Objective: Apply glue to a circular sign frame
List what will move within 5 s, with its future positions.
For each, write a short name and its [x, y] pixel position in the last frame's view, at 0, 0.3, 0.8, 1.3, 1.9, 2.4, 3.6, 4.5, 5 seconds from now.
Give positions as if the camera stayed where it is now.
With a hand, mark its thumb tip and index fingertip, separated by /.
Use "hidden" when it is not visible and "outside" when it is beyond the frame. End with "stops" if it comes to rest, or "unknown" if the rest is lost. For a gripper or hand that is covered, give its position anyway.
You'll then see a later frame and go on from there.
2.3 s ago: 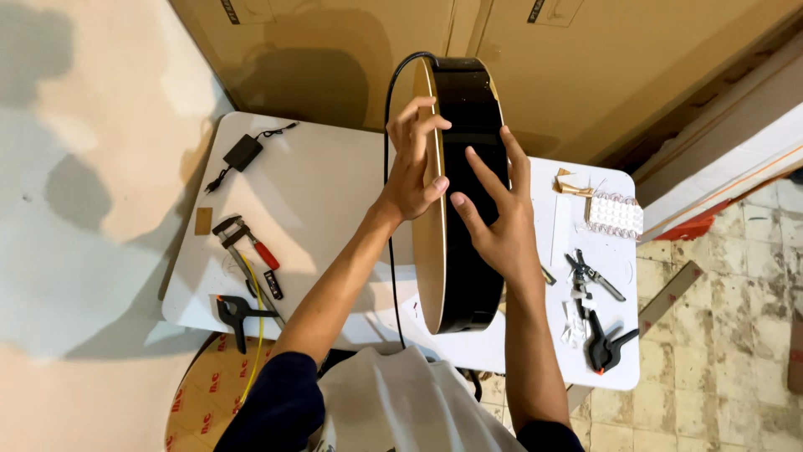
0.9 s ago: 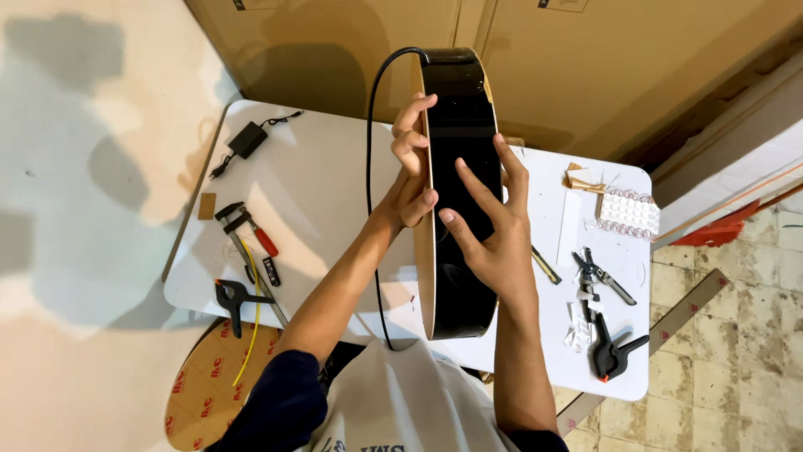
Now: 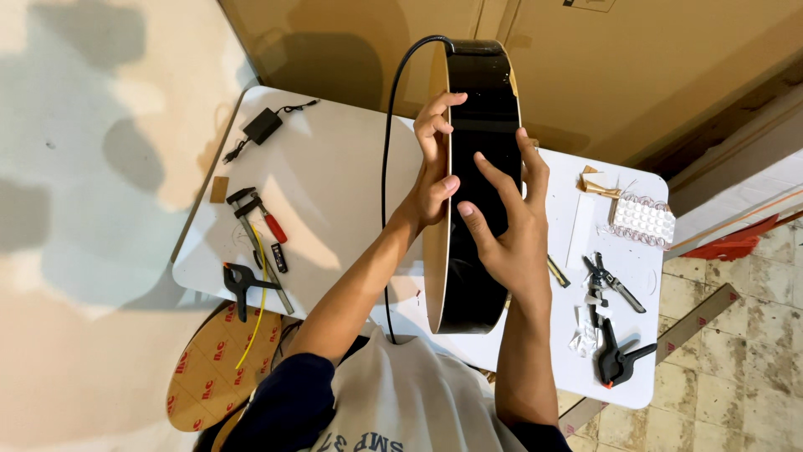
left hand: [458, 179]/[454, 131] [462, 178]/[454, 132] [460, 170]/[452, 130] [470, 170]/[451, 128] [470, 169]/[452, 127] [470, 168]/[461, 131] [470, 165]/[460, 124] [463, 163]/[459, 122] [459, 153]/[451, 125]
right hand: [462, 201]/[477, 156] [472, 197]/[480, 152] [479, 188]/[509, 121] [501, 181]/[526, 120] [507, 175]/[528, 116] [507, 171]/[528, 113] [500, 167]/[517, 110] [493, 168]/[510, 113] [495, 165]/[509, 112]

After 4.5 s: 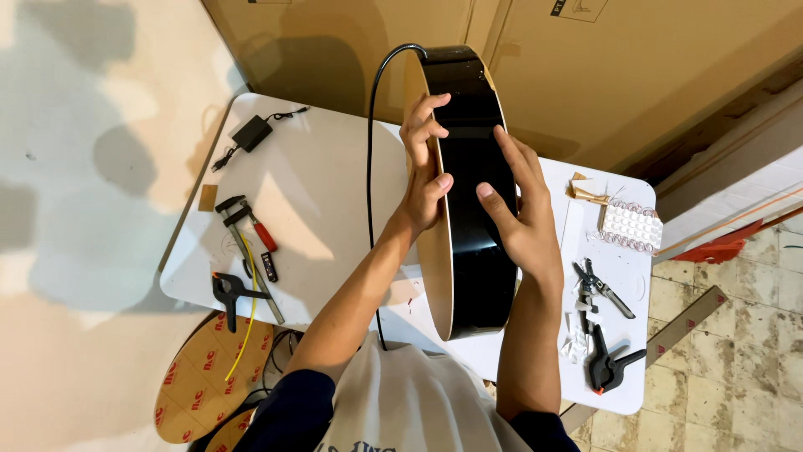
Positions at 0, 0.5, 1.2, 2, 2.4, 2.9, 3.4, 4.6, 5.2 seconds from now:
left hand: [451, 177]/[447, 136] [446, 168]/[439, 140] [446, 173]/[441, 151] [448, 178]/[438, 144] [449, 178]/[440, 144] [451, 177]/[440, 141] [450, 177]/[440, 143] [442, 174]/[433, 144] [441, 180]/[436, 148]
right hand: [481, 183]/[498, 129] [483, 181]/[496, 128] [484, 183]/[497, 131] [481, 182]/[495, 126] [482, 181]/[496, 126] [482, 182]/[495, 126] [481, 182]/[494, 126] [591, 305]/[585, 298] [503, 269]/[502, 273]

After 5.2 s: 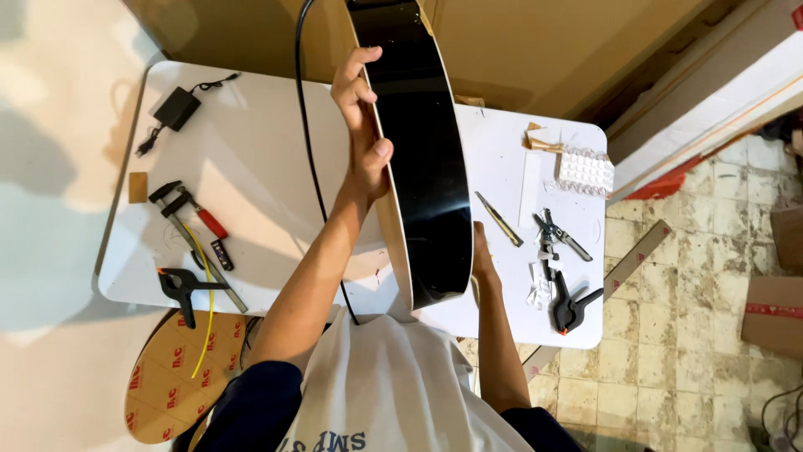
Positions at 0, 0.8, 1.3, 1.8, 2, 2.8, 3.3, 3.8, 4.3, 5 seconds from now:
wide white glue bottle with long nozzle: hidden [473, 183] [485, 169] [494, 155] [492, 154] [469, 174] [481, 154] [465, 118] [459, 89] [463, 75]
left hand: [383, 138]/[375, 102] [389, 136]/[383, 108] [388, 135]/[383, 104] [393, 141]/[386, 111] [406, 148]/[391, 104] [406, 142]/[391, 100] [400, 138]/[388, 96] [399, 134]/[382, 94] [401, 133]/[384, 90] [395, 128]/[380, 78]
right hand: [465, 227]/[465, 231] [478, 187]/[481, 172] [514, 161]/[521, 150] [554, 142]/[581, 112] [559, 145]/[571, 103] [518, 157]/[531, 112] [521, 142]/[523, 105] [507, 119]/[493, 80] [506, 90]/[483, 58] [490, 81]/[480, 56]

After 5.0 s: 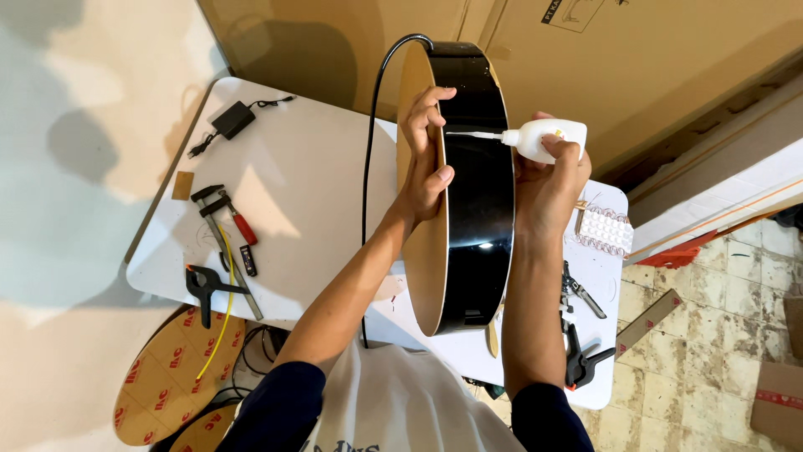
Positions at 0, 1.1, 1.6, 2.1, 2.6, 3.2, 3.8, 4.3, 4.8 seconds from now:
wide white glue bottle with long nozzle: [550, 139] [543, 139] [544, 136] [547, 137] [586, 192] [501, 259] [501, 255] [501, 255] hidden
right hand: [546, 141]/[538, 118] [537, 142]/[532, 122] [537, 140]/[532, 121] [543, 138]/[537, 116] [570, 188]/[586, 185] [494, 277]/[502, 251] [505, 319]/[511, 313] [449, 313]/[461, 296] [455, 301]/[472, 285]

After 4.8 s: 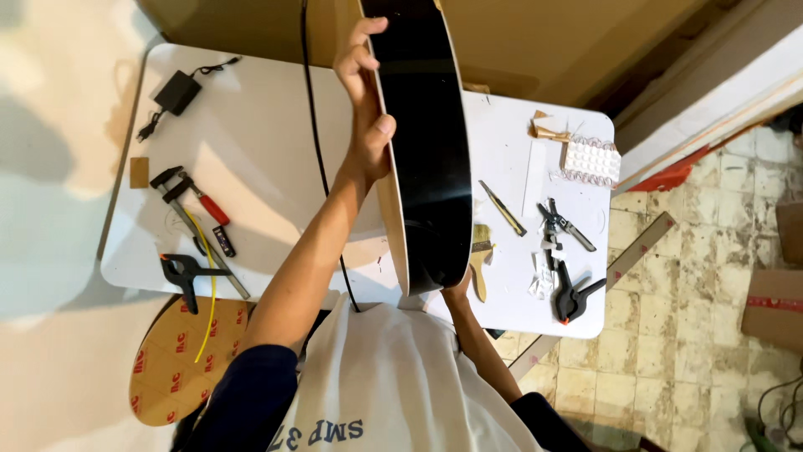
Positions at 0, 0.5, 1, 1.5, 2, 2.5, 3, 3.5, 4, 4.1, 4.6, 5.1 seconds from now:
small white glue bottle with long nozzle: hidden [540, 176] [523, 55] [508, 65] [510, 69] [532, 85] [490, 79] [490, 73] [496, 68] [496, 67] [474, 49] [473, 52]
left hand: [391, 114]/[378, 69] [388, 118]/[387, 79] [387, 115]/[383, 81] [387, 112]/[383, 76] [399, 120]/[394, 40] [398, 119]/[401, 42] [398, 114]/[401, 40] [395, 103]/[403, 34] [406, 95]/[408, 25] [407, 93]/[411, 20] [394, 76]/[390, 9] [393, 80]/[389, 20]
right hand: [440, 255]/[457, 237] [540, 171]/[542, 169] [529, 58]/[528, 31] [506, 69]/[502, 57] [500, 71]/[507, 46] [492, 93]/[466, 88] [411, 108]/[465, 49] [410, 105]/[465, 44] [416, 102]/[471, 41] [416, 103]/[471, 39] [397, 89]/[446, 25] [396, 95]/[445, 32]

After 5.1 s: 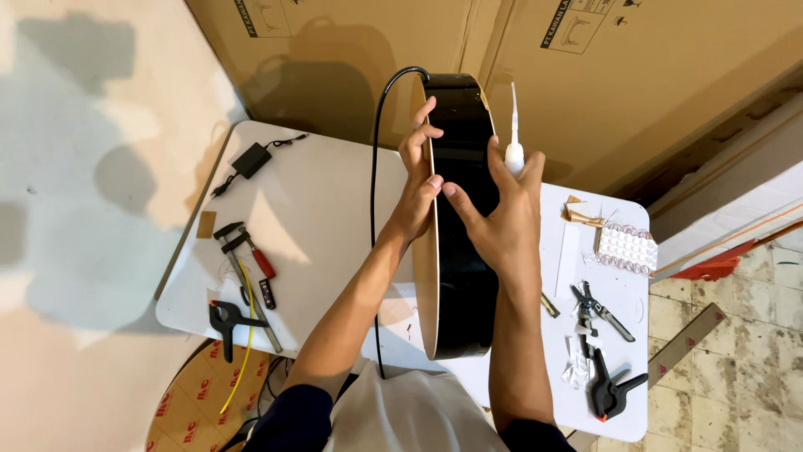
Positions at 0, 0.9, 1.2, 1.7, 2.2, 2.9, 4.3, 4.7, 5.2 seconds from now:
small white glue bottle with long nozzle: [514, 159] [547, 178] [540, 186] [551, 174] [550, 151] [539, 167] [545, 178] [542, 173] [535, 153]
left hand: [444, 176]/[445, 129] [447, 178]/[441, 139] [444, 180]/[438, 144] stops
right hand: [446, 188]/[491, 142] [535, 181]/[531, 180] [534, 187]/[568, 167] [566, 170]/[551, 157] [566, 151]/[545, 136] [533, 162]/[539, 143] [539, 184]/[562, 146] [547, 167]/[536, 153] [532, 158]/[520, 141]

